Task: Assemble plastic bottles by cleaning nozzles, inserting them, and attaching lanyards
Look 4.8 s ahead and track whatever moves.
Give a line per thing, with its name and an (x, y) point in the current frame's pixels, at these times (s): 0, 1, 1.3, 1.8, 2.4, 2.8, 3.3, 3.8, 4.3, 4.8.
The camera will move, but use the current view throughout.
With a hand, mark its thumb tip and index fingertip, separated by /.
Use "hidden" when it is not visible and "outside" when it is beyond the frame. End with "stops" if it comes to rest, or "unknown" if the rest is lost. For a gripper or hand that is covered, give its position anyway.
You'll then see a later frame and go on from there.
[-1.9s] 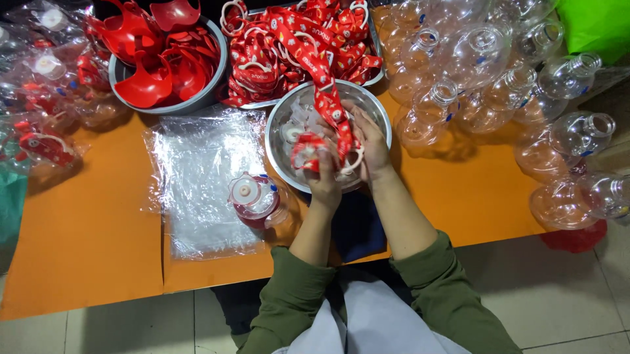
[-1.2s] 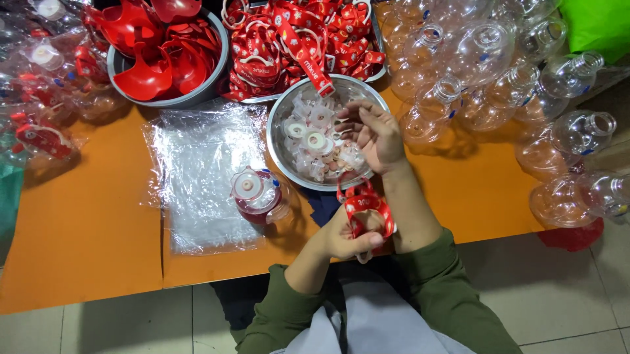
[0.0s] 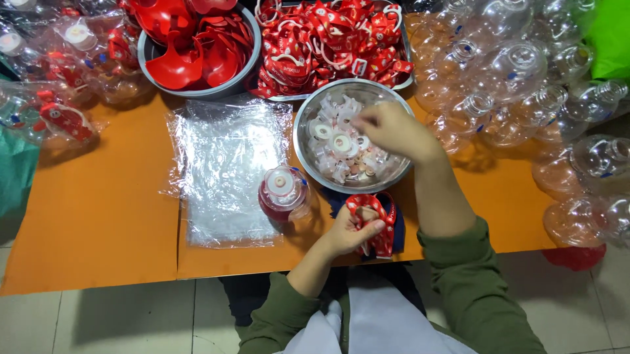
red lanyard with white ring: (372, 224) (302, 243) (303, 243) (363, 243) (355, 238) (288, 214) (285, 221) (282, 220) (298, 228) (290, 236)
left hand: (385, 221)/(362, 236) (260, 232)/(285, 239) (268, 238)/(287, 238) (319, 228)/(333, 225) (338, 227)/(350, 214) (208, 209)/(221, 188) (132, 237)/(143, 204) (136, 224)/(146, 208) (200, 227)/(209, 209) (197, 233)/(226, 200)
right hand: (358, 130)/(355, 135) (339, 280)/(339, 239) (339, 261)/(335, 257) (397, 257)/(398, 264) (395, 232)/(375, 229) (374, 243)/(377, 205) (412, 205)/(417, 187) (409, 230)/(416, 194) (405, 224)/(407, 204) (403, 235)/(396, 226)

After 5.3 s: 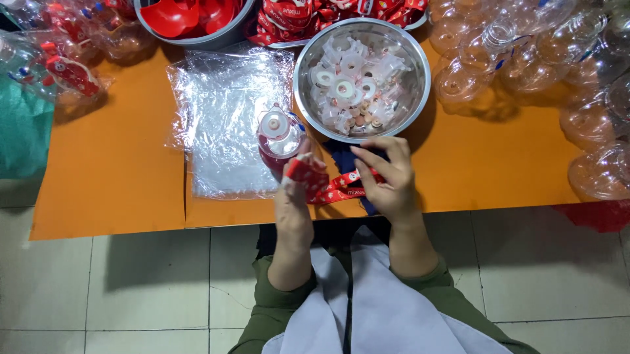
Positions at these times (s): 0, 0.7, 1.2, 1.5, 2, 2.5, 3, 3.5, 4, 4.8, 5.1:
red lanyard with white ring: (325, 182) (360, 179) (359, 137) (357, 151) (361, 159) (364, 166) (342, 184) (353, 170) (337, 190) (347, 205) (347, 173)
left hand: (282, 187)/(305, 148) (354, 209)/(355, 158) (375, 231)/(393, 232) (387, 231)/(403, 211) (373, 191)/(334, 134) (368, 199)/(374, 209) (335, 165)/(347, 175) (348, 172)/(361, 182) (334, 160)/(349, 156) (330, 188)/(369, 167) (334, 176)/(365, 170)
right hand: (358, 157)/(353, 147) (384, 167)/(384, 161) (364, 58)/(354, 69) (361, 51)/(354, 54) (377, 112)/(370, 106) (381, 123)/(378, 121) (355, 175)/(363, 165) (375, 155)/(383, 148) (352, 196)/(346, 202) (361, 182)/(358, 172) (356, 134)/(360, 96)

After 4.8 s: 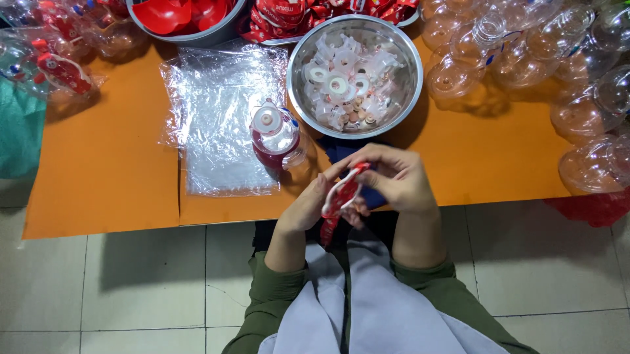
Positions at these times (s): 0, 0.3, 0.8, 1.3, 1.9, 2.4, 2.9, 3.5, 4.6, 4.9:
red lanyard with white ring: (340, 199) (340, 168) (332, 160) (326, 151) (323, 172) (332, 179) (337, 131) (325, 162) stops
dark blue cloth: (359, 169) (359, 169) (359, 169) (359, 169) (359, 169) (359, 169) (359, 169) (359, 169) (409, 150) (422, 145)
left hand: (322, 181)/(362, 161) (327, 170)/(358, 164) (327, 159)/(344, 163) (324, 152)/(341, 153) (314, 147)/(327, 135) (327, 163)/(312, 129) (349, 179)/(355, 171) (341, 172)/(343, 161) (339, 172)/(329, 167) (338, 167)/(315, 150)
right hand: (353, 176)/(350, 165) (348, 127)/(351, 89) (327, 115)/(323, 91) (325, 115)/(326, 96) (332, 166)/(323, 174) (338, 167)/(338, 143) (346, 92)/(351, 79) (330, 158)/(334, 151) (371, 166)/(368, 156) (379, 158)/(376, 150)

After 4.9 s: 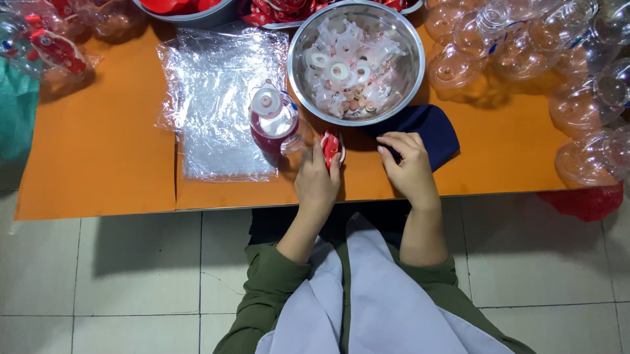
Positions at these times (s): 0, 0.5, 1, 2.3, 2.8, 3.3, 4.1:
clear bottle with red collar and white nozzle: (275, 118) (275, 118) (270, 118) (283, 123) stops
clear plastic bag: hidden (226, 108) (225, 105) (210, 114) (311, 170) (315, 178) (306, 160)
left hand: (338, 155)/(315, 138) (264, 160)/(258, 159) (245, 126)/(217, 115) (194, 142)/(190, 139) (262, 164)/(278, 168) (260, 160)/(279, 163) (213, 154)/(186, 149)
right hand: (380, 147)/(377, 139) (359, 143)/(355, 140) (264, 150)/(284, 91) (282, 150)/(302, 105) (383, 152)/(327, 132) (353, 174)/(346, 151) (373, 143)/(379, 141)

